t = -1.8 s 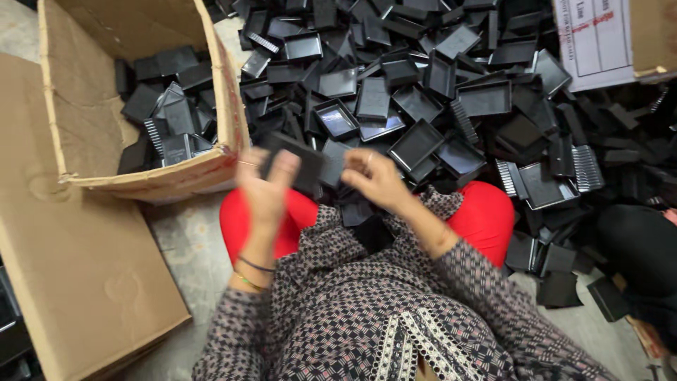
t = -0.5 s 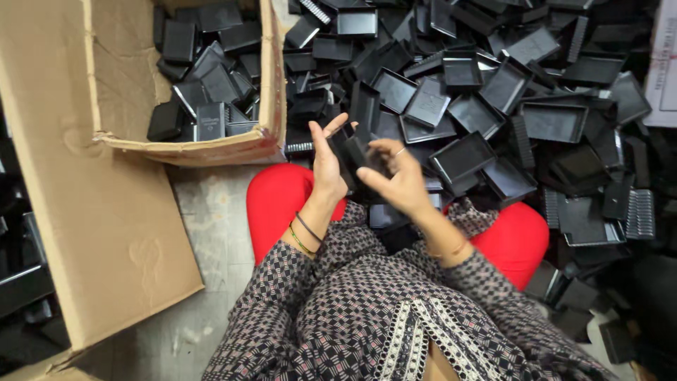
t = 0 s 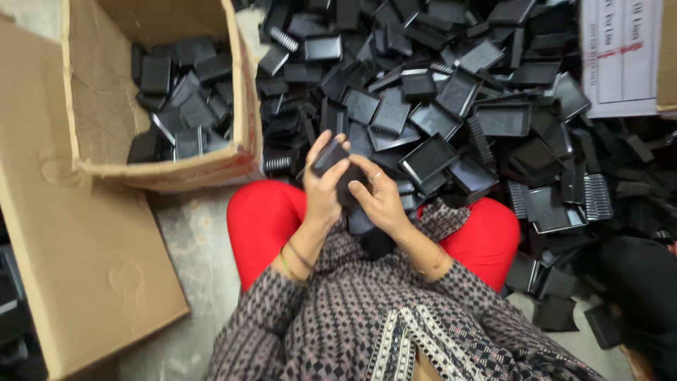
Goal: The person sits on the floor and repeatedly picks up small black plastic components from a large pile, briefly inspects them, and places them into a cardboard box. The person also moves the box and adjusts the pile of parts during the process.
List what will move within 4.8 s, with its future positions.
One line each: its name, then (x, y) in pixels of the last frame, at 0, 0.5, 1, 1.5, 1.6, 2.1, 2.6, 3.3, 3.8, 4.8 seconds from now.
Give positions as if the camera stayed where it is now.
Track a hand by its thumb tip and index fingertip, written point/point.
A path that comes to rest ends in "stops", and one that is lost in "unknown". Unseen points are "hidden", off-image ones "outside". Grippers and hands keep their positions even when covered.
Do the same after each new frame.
black plastic case half: (330, 161) (331, 184) hidden hidden hidden hidden hidden hidden hidden hidden
black plastic case half: (391, 111) (391, 111) (402, 108) (412, 105) (413, 109) (389, 145) (340, 139) (370, 164) (361, 170) (283, 152)
black plastic case half: hidden hidden hidden hidden hidden hidden (390, 40) (391, 150) (368, 171) (287, 151)
left hand: (344, 164)/(330, 134) (323, 167)/(320, 172) (212, 90)/(162, 77) (358, 159)/(355, 154) (361, 160)/(360, 155) (384, 150)/(387, 125) (341, 128)/(337, 120) (359, 139)/(377, 138) (359, 148)/(365, 133) (275, 150)/(257, 139)
right hand: (351, 187)/(356, 161) (354, 186)/(349, 169) (373, 134)/(375, 102) (395, 130)/(407, 114) (403, 128)/(418, 115) (414, 145)/(407, 146) (377, 62)/(377, 54) (384, 172)/(402, 146) (366, 192)/(378, 165) (351, 188)/(357, 162)

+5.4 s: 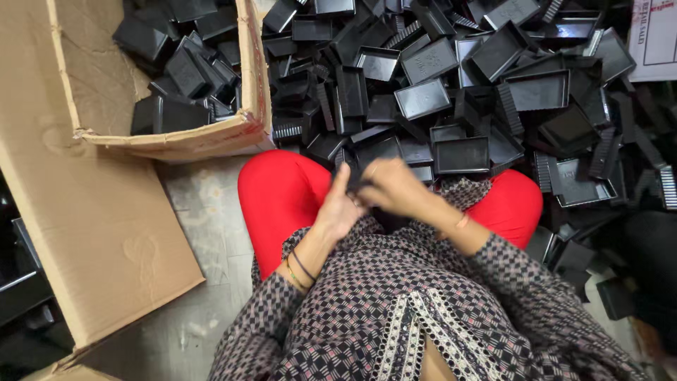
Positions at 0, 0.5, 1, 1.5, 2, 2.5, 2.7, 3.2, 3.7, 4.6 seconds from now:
black plastic case half: (360, 178) (320, 182) (377, 154) (365, 148) (368, 137) (378, 153) (274, 68) hidden hidden hidden
black plastic case half: hidden (350, 87) (393, 151) (374, 154) (368, 137) (378, 153) (274, 68) hidden hidden hidden
black plastic case half: hidden hidden hidden (343, 107) (343, 107) (343, 107) (343, 107) (343, 107) (406, 81) (546, 189)
black plastic case half: (461, 155) (461, 155) (461, 155) (461, 155) (461, 155) (461, 155) (461, 155) (461, 155) (497, 140) (443, 158)
left hand: (343, 167)/(349, 173) (306, 151)/(309, 147) (376, 132)/(391, 133) (351, 130)/(357, 112) (379, 157)/(369, 143) (383, 176)/(375, 158) (294, 100)/(284, 99) (331, 128)/(320, 121) (380, 89)/(362, 84) (413, 138)/(420, 116)
right hand: (363, 191)/(366, 177) (349, 105)/(362, 101) (384, 171)/(398, 151) (362, 175)/(376, 147) (394, 153)/(392, 136) (386, 140)/(380, 130) (391, 119)/(396, 100) (356, 116)/(365, 107) (487, 153)/(509, 127) (429, 173)/(444, 135)

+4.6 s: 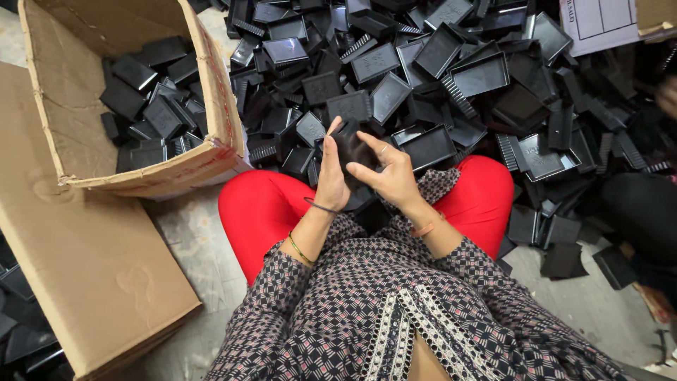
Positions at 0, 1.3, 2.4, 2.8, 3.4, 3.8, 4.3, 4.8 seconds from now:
black plastic case half: (347, 148) (266, 129) hidden hidden hidden hidden hidden hidden
black plastic case half: (358, 151) (279, 136) hidden hidden hidden hidden hidden hidden
black plastic case half: hidden hidden (333, 189) (334, 152) (323, 160) (318, 168) hidden hidden
black plastic case half: (350, 107) (350, 107) (355, 107) (344, 161) (331, 167) (319, 168) hidden hidden
black plastic case half: hidden hidden hidden hidden hidden hidden (356, 106) (271, 170)
left hand: (331, 139)/(341, 119) (260, 131)/(252, 138) (308, 146)/(335, 157) (318, 140)/(329, 127) (328, 155)/(319, 133) (316, 159)/(309, 129) (271, 123)/(224, 104) (266, 158)/(255, 145)
right hand: (353, 168)/(361, 132) (342, 152)/(343, 129) (365, 120)/(362, 104) (337, 179)/(346, 149) (332, 189)/(333, 162) (337, 174)/(333, 166) (352, 126)/(355, 117) (372, 170)/(367, 149)

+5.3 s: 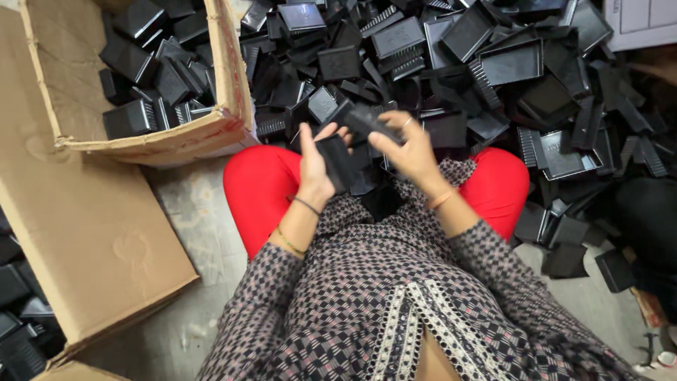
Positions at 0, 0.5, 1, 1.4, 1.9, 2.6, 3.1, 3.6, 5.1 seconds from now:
black plastic case half: (336, 163) (338, 150) (211, 74) hidden hidden hidden hidden hidden hidden
black plastic case half: (372, 126) (342, 146) (213, 72) hidden hidden hidden hidden hidden hidden
black plastic case half: hidden hidden (347, 122) (345, 126) (335, 150) (343, 155) (355, 154) hidden hidden
black plastic case half: hidden (436, 127) (436, 127) (436, 127) (436, 127) (364, 127) (358, 148) hidden hidden
left hand: (301, 126)/(335, 122) (304, 120)/(337, 122) (207, 67)/(174, 77) (331, 135)/(339, 143) (326, 133)/(321, 121) (314, 117)/(348, 112) (329, 121)/(342, 135) (227, 64)/(172, 48) (303, 90)/(334, 89)
right hand: (371, 142)/(379, 120) (351, 181)/(358, 145) (372, 142)/(377, 125) (352, 131)/(357, 111) (436, 146)/(434, 138) (356, 153)/(368, 116) (357, 183)/(365, 157) (359, 117)/(358, 105) (346, 148)/(353, 111)

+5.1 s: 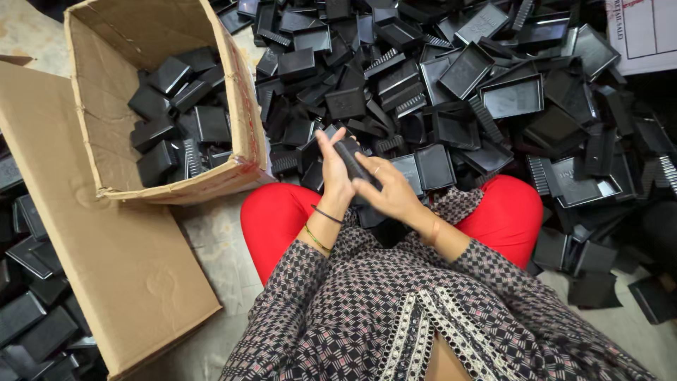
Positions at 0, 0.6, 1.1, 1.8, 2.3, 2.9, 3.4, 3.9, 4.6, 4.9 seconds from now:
black plastic case half: (347, 161) (220, 123) hidden hidden hidden hidden hidden hidden hidden hidden
black plastic case half: (357, 162) (222, 118) hidden hidden hidden hidden hidden hidden hidden hidden
black plastic case half: hidden (377, 124) (347, 182) (325, 174) (346, 162) (153, 99) stops
black plastic case half: hidden hidden (345, 104) (330, 143) (349, 158) (153, 99) stops
black plastic case half: hidden hidden hidden hidden hidden (356, 133) (322, 181) (346, 183) (341, 180) (333, 179)
black plastic case half: hidden hidden hidden (346, 100) (346, 100) (346, 100) (346, 100) (353, 143) (352, 144) (338, 176)
left hand: (316, 135)/(344, 131) (219, 106)/(198, 121) (354, 164)/(365, 155) (298, 141)/(328, 137) (323, 140)/(336, 154) (310, 140)/(270, 118) (303, 164)/(303, 159) (332, 141)/(346, 141) (317, 147)/(340, 144) (297, 143)/(321, 134)
right hand: (355, 188)/(360, 155) (369, 140)/(372, 123) (352, 165)/(345, 156) (338, 161)/(336, 132) (355, 188)/(359, 169) (355, 144)/(357, 136) (326, 117)/(332, 112) (364, 176)/(377, 139) (352, 168)/(358, 150) (344, 196)/(341, 168)

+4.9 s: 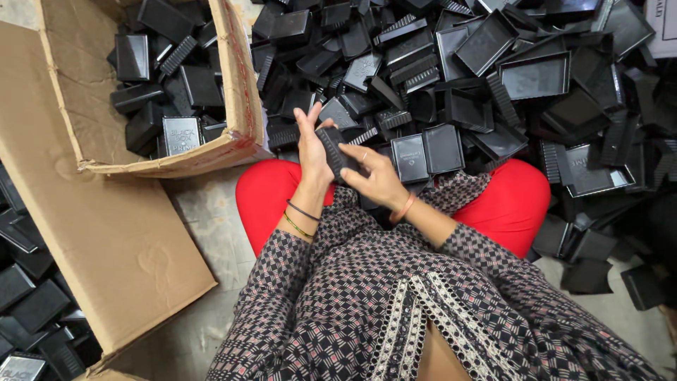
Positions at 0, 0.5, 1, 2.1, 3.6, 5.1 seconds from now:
black plastic case half: (332, 155) (269, 127) hidden hidden hidden hidden
black plastic case half: (338, 152) (270, 122) hidden hidden hidden hidden
black plastic case half: hidden hidden hidden hidden (334, 149) (256, 103)
left hand: (295, 113)/(321, 104) (228, 109)/(228, 123) (321, 140)/(296, 108) (312, 115)/(341, 104) (346, 157)/(303, 110) (248, 88)/(216, 105)
right hand: (343, 174)/(342, 144) (341, 156)/(335, 133) (364, 139)/(363, 134) (359, 157)/(367, 132) (332, 143)/(327, 135) (340, 138)/(346, 119)

